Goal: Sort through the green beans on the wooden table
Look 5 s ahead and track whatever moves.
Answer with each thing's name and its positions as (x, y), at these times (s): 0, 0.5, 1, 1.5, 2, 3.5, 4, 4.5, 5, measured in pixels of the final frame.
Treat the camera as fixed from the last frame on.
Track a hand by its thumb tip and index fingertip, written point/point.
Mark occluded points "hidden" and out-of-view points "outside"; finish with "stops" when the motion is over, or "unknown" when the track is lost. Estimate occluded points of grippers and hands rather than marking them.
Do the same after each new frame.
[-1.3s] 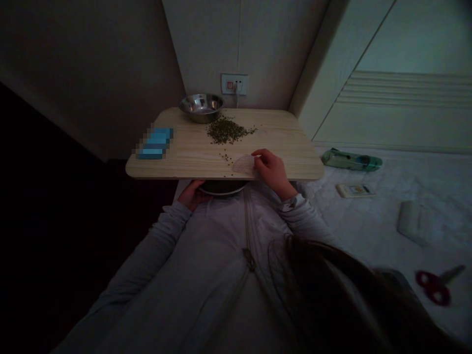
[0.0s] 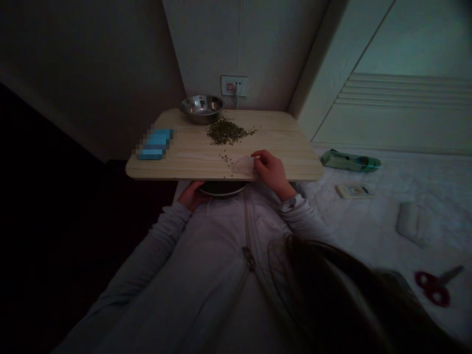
translucent plastic scraper: (244, 165) (244, 165) (247, 162) (241, 165) (238, 165) (237, 160) (236, 161) (233, 166) (240, 157)
left hand: (205, 182)/(207, 179) (205, 182)/(207, 179) (206, 187)/(207, 183) (204, 193)/(205, 191) (204, 193)/(207, 187) stops
right hand: (256, 160)/(251, 157) (256, 161)/(251, 158) (260, 156)/(255, 154) (252, 161)/(248, 158) (250, 160)/(245, 157) (249, 159)/(241, 154) (249, 159)/(242, 154) (246, 164)/(237, 159) (255, 155)/(248, 150)

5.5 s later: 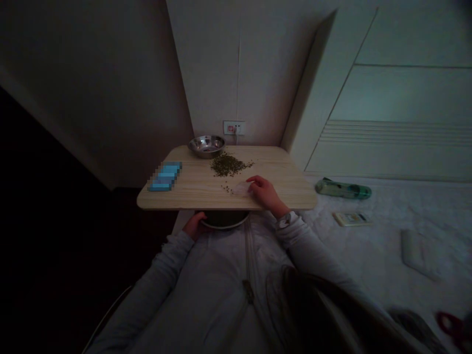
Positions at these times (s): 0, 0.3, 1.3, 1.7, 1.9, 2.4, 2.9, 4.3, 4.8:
right hand: (253, 187)/(247, 183) (254, 185)/(249, 181) (250, 190)/(243, 186) (248, 192)/(241, 187) (249, 192)/(241, 187) (250, 189)/(244, 184) (246, 194)/(239, 188) (251, 187)/(244, 181) (249, 190)/(242, 184)

